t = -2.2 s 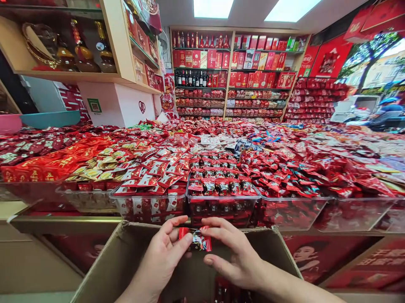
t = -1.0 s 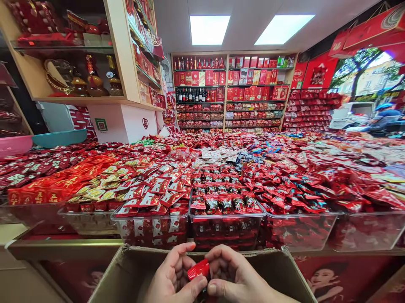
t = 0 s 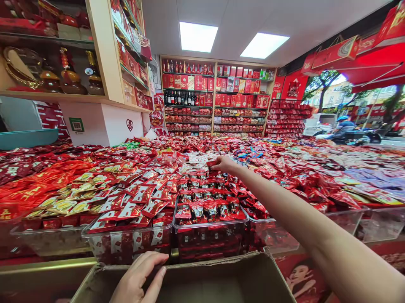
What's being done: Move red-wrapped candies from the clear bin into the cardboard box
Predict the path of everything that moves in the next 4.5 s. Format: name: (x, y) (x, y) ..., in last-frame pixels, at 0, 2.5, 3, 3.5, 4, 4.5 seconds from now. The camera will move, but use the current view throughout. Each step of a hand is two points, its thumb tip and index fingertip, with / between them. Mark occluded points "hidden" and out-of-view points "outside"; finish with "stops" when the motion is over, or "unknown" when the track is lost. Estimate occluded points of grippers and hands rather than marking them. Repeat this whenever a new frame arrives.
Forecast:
left hand: (165, 270)/(167, 260) (166, 276)/(170, 271) unknown

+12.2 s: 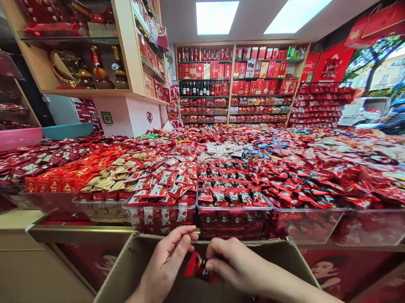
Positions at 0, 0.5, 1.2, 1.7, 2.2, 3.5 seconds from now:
red and black wrapped candy: (200, 268) (203, 250) (203, 252) (203, 249) (207, 248) (205, 165)
left hand: (189, 238)/(198, 230) (203, 248)/(213, 264) (200, 244)/(209, 261) (197, 241)/(210, 254) (203, 252)/(204, 230) (190, 246)/(194, 240)
right hand: (209, 266)/(210, 268) (209, 252)/(213, 262) (209, 255)/(214, 263) (211, 246)/(216, 257) (212, 239)/(213, 243) (203, 166)/(206, 167)

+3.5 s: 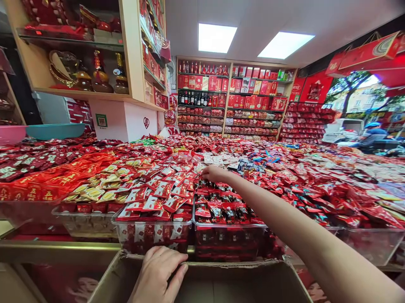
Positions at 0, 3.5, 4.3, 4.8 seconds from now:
left hand: (185, 269)/(189, 262) (186, 269)/(190, 260) (192, 273)/(198, 260) (217, 286)/(217, 269)
right hand: (201, 178)/(203, 179) outside unknown

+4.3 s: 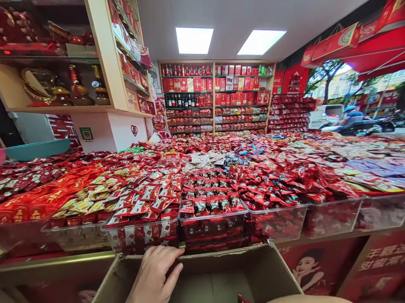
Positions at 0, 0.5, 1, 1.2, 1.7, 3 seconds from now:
red and black wrapped candy: hidden (191, 264) (193, 267) (204, 225) (215, 177) hidden
left hand: (180, 265)/(186, 253) (199, 272)/(201, 258) (191, 268)/(201, 254) (175, 258)/(178, 236) (178, 262)/(182, 251) (176, 263)/(181, 254)

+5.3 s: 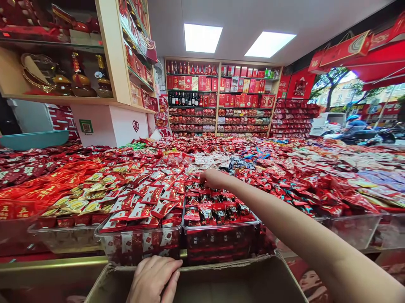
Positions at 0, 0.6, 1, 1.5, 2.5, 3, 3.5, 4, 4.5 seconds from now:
red and black wrapped candy: hidden hidden hidden hidden hidden hidden hidden (197, 299) (190, 289)
left hand: (177, 277)/(182, 266) (178, 278)/(182, 266) (177, 277)/(182, 267) (178, 279)/(183, 268) (179, 279)/(184, 266) (183, 284)/(189, 267) (183, 280)/(190, 259) (192, 276)/(206, 270) (180, 267)/(197, 262)
right hand: (207, 186)/(201, 184) (223, 190)/(218, 187) (210, 189)/(207, 184) (218, 188)/(216, 185) unknown

